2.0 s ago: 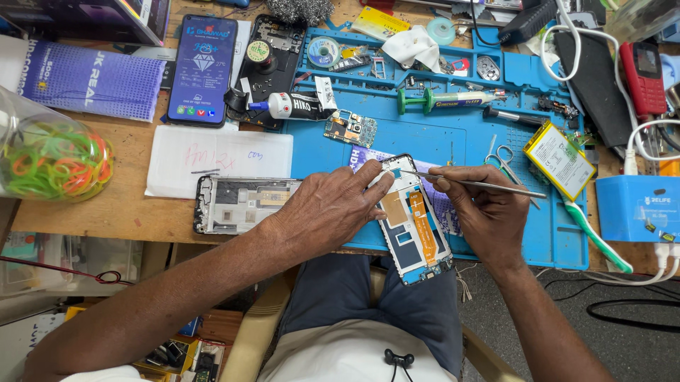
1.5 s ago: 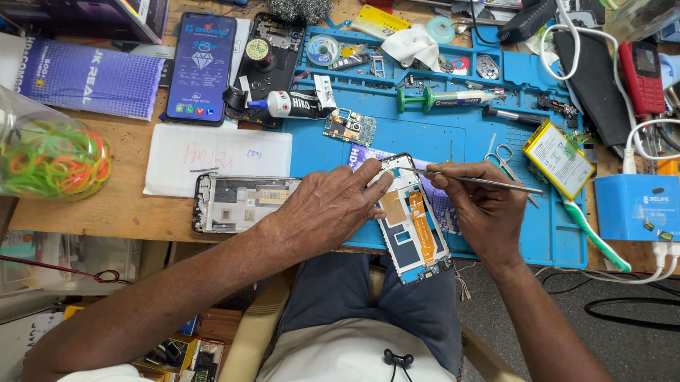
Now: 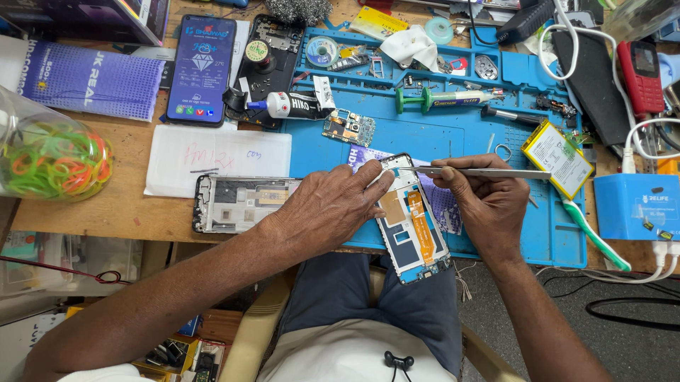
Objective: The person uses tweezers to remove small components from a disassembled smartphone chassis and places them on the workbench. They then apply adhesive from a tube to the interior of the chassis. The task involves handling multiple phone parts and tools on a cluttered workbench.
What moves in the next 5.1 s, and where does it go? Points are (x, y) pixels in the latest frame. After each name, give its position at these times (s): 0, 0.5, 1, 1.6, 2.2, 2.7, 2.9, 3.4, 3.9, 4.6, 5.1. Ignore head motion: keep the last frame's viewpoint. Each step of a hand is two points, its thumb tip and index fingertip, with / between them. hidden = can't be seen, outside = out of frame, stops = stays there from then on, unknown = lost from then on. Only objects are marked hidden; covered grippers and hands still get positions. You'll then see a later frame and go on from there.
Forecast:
metal tweezers: (478, 172) (474, 178) (473, 179) (476, 166) (480, 163) (533, 124) (522, 111) (499, 92) (466, 104) stops
phone chassis with orange flex cable: (410, 219) (409, 219) (408, 218) (408, 217) (406, 217) (399, 206) stops
small black square phone component: hidden hidden hidden hidden hidden hidden (344, 166) (345, 168) (368, 168) (432, 156) (425, 153)
left hand: (379, 220)/(388, 176) (379, 220)/(385, 176) (376, 220)/(385, 176) (378, 223)/(375, 176) (378, 221)/(372, 179) (266, 118)/(342, 112) (267, 126)/(343, 114) (266, 134)/(347, 115) (299, 114)/(369, 100) (268, 171)/(263, 122) (249, 209)/(232, 164)
right hand: (445, 171)/(447, 165) (437, 177)/(441, 171) (438, 179)/(442, 173) (441, 166)/(442, 164) (445, 166)/(446, 164) (504, 129)/(538, 97) (495, 119)/(543, 74) (483, 114)/(504, 98) (413, 181)/(393, 164) (445, 159)/(452, 142) (430, 163)/(429, 142)

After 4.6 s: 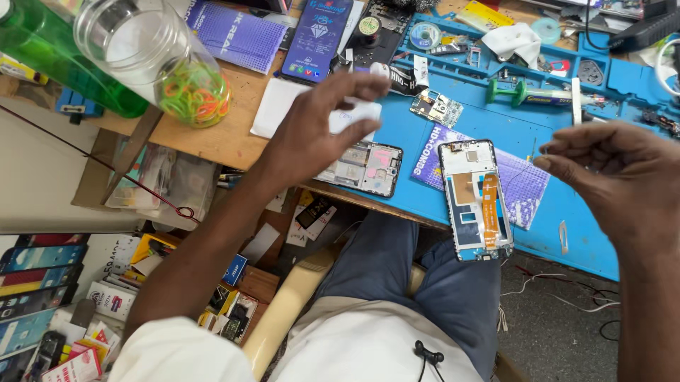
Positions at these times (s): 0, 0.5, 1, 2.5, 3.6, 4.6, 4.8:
small black square phone component: (534, 155) (521, 154) (511, 154) (482, 153) (481, 153) (478, 158) (476, 158)
left hand: (380, 128)/(386, 85) (345, 165)/(344, 120) (345, 165)/(344, 126) (454, 205)/(460, 169) (453, 206)/(461, 168) (457, 200)/(469, 158) (453, 189)/(466, 156)
right hand: (548, 160)/(561, 143) (526, 166)/(529, 145) (521, 165)/(519, 149) (489, 159)/(484, 139) (487, 159)/(478, 147) (502, 180)/(483, 164) (520, 173)/(498, 154)

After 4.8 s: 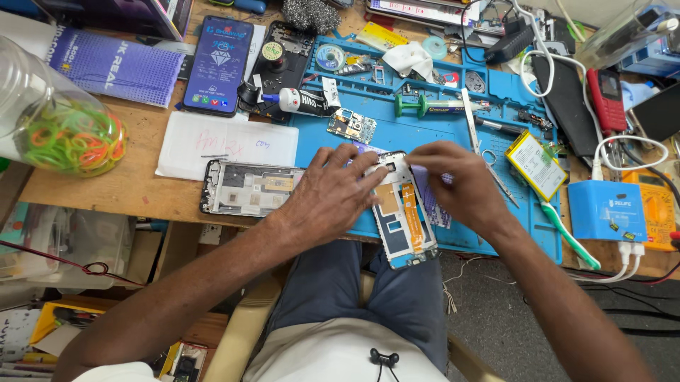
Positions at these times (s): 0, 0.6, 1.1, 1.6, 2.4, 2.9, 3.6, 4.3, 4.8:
phone chassis with orange flex cable: (401, 210) (403, 204) (407, 190) (403, 182) (403, 182) (412, 184) stops
small black square phone component: (389, 168) (388, 166) (381, 168) (373, 170) stops
left hand: (375, 200)/(380, 168) (390, 162)/(387, 147) (394, 165)/(393, 155) (345, 156)/(350, 136) (361, 189)/(367, 155) (292, 213)/(296, 156) (313, 203)/(321, 179) (294, 198)/(301, 189) (255, 190)/(265, 178)
right hand: (428, 175)/(407, 161) (399, 260)/(441, 208) (419, 249)/(448, 203) (446, 222)/(439, 154) (435, 224)/(442, 168) (480, 198)/(491, 175) (639, 156)/(641, 141) (507, 126)/(509, 109) (418, 107)/(415, 96)

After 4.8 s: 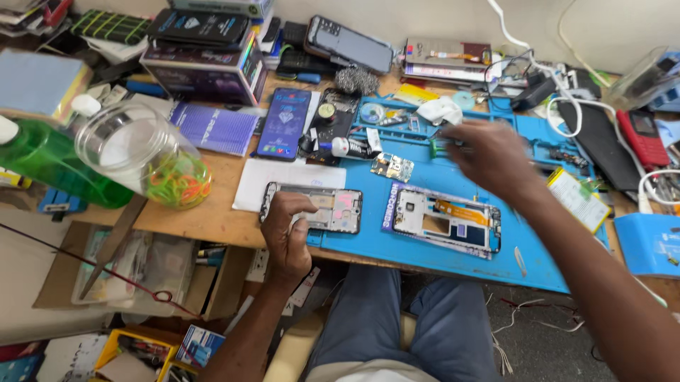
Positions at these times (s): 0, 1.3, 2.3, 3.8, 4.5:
black and white adhesive tube: (352, 149) (409, 310) (471, 288) (449, 234) (445, 236)
small blue tube cap: (324, 145) hidden (426, 276) (391, 255) (389, 257)
left hand: (301, 219)/(309, 209) (412, 323)/(403, 274) (435, 272)/(427, 267) (392, 256)/(386, 244) (392, 256)/(385, 246)
right hand: (446, 147)/(443, 138) (418, 322)/(420, 298) (478, 303)/(481, 283) (448, 240)/(454, 221) (443, 243)/(449, 223)

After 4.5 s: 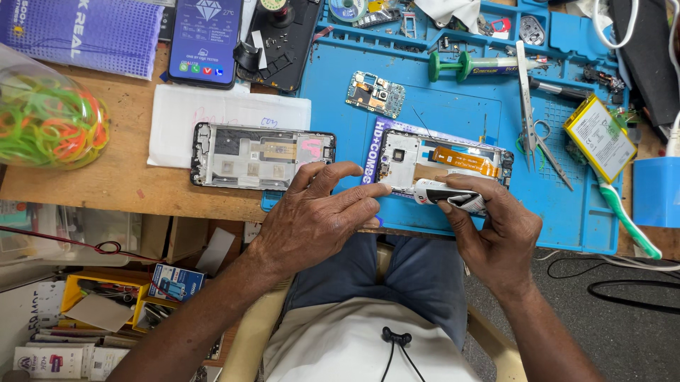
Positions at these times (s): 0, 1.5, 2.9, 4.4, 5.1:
phone chassis with orange flex cable: (444, 167) (444, 167) (444, 167) (463, 160) (460, 156)
black and white adhesive tube: (447, 195) (446, 193) (521, 216) (535, 227) (491, 210)
small blue tube cap: (373, 222) (372, 220) (343, 166) hidden hidden
left hand: (378, 227)/(369, 211) (378, 223)/(369, 209) (337, 177)/(339, 167) (409, 201)/(403, 146) (410, 197)/(395, 147)
right hand: (444, 204)/(455, 180) (439, 201)/(449, 177) (523, 219)/(534, 203) (547, 242)/(547, 209) (482, 212)/(503, 194)

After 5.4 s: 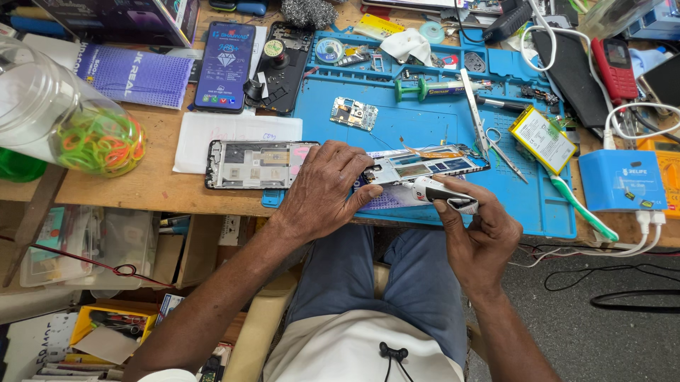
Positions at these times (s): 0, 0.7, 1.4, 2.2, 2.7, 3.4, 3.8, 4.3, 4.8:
black and white adhesive tube: (444, 194) (447, 192) (456, 192) (466, 191) (471, 193) (476, 195) (479, 195) (475, 195) (449, 195)
right hand: (438, 200)/(450, 183) (441, 197)/(455, 180) (448, 195)/(461, 178) (459, 194)/(472, 177) (464, 195)/(479, 179) (469, 196)/(482, 183) (472, 198)/(489, 183) (468, 197)/(481, 183) (442, 199)/(454, 182)

